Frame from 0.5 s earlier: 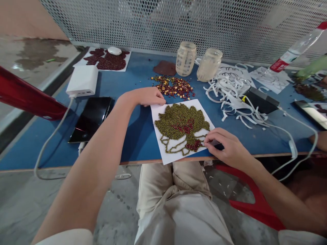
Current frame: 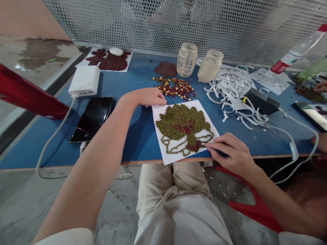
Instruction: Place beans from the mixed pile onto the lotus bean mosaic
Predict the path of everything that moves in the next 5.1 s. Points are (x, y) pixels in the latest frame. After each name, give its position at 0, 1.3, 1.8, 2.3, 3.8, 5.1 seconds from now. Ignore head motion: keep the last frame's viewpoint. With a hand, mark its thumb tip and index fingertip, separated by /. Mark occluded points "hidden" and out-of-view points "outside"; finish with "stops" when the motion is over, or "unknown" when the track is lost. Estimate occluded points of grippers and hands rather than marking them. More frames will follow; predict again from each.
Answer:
right hand: (210, 148)/(204, 148) (211, 115)/(205, 116) (191, 97)/(190, 99) (190, 98)/(189, 100) (207, 148)/(202, 145) (208, 147)/(202, 146)

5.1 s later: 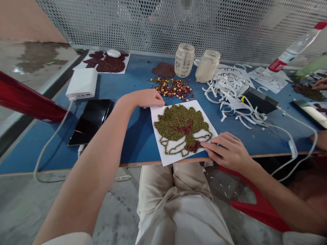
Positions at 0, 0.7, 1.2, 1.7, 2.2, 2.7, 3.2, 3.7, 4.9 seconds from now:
small red bean: hidden hidden hidden hidden (185, 99) (205, 142) (205, 141) hidden hidden
right hand: (207, 147)/(201, 146) (209, 145)/(200, 143) (215, 142)/(204, 134) (189, 101)/(188, 102) (186, 100)/(186, 101) (209, 142)/(207, 146) (204, 142)/(206, 144) (202, 141)/(205, 144) (186, 101)/(186, 102)

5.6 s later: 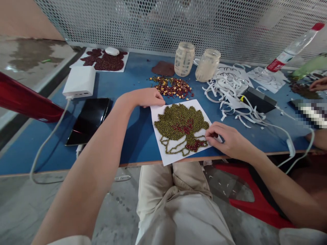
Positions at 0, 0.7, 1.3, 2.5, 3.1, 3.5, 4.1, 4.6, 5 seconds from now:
small red bean: hidden hidden hidden (181, 97) (190, 103) (206, 140) hidden hidden hidden
right hand: (207, 138)/(207, 140) (205, 141)/(207, 143) (202, 136)/(207, 138) (183, 97)/(182, 98) (191, 104)/(191, 106) (208, 141)/(209, 144) (206, 142)/(208, 142) (208, 132)/(212, 132) (202, 139)/(209, 135)

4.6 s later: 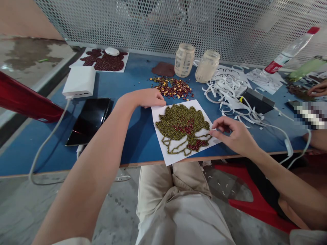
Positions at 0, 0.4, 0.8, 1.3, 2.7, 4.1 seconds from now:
right hand: (208, 132)/(212, 132) (202, 138)/(209, 135) (203, 140)/(212, 135) (205, 140)/(215, 135) (211, 154)/(202, 144) (189, 95)/(189, 96)

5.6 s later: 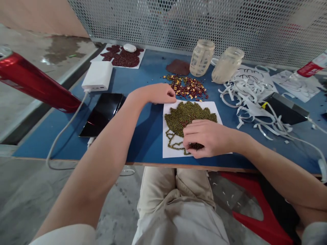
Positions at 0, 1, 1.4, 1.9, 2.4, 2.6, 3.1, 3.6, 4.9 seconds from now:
small red bean: hidden hidden hidden hidden (206, 94) (189, 134) (186, 149) hidden hidden
right hand: (188, 148)/(190, 152) (183, 150)/(191, 145) (210, 90)/(211, 92) (207, 97)/(206, 98) (207, 97)/(206, 99) (193, 135)/(195, 138) (186, 149)/(190, 151) (183, 151)/(189, 148) (198, 108)/(199, 110)

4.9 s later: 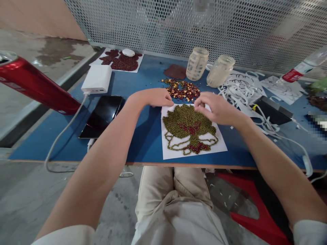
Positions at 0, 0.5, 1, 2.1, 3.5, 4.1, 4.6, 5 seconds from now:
right hand: (195, 109)/(195, 111) (185, 148)/(190, 150) (187, 143)/(190, 143) (206, 94)/(205, 93) (200, 94)/(200, 97) (184, 149)/(187, 152) stops

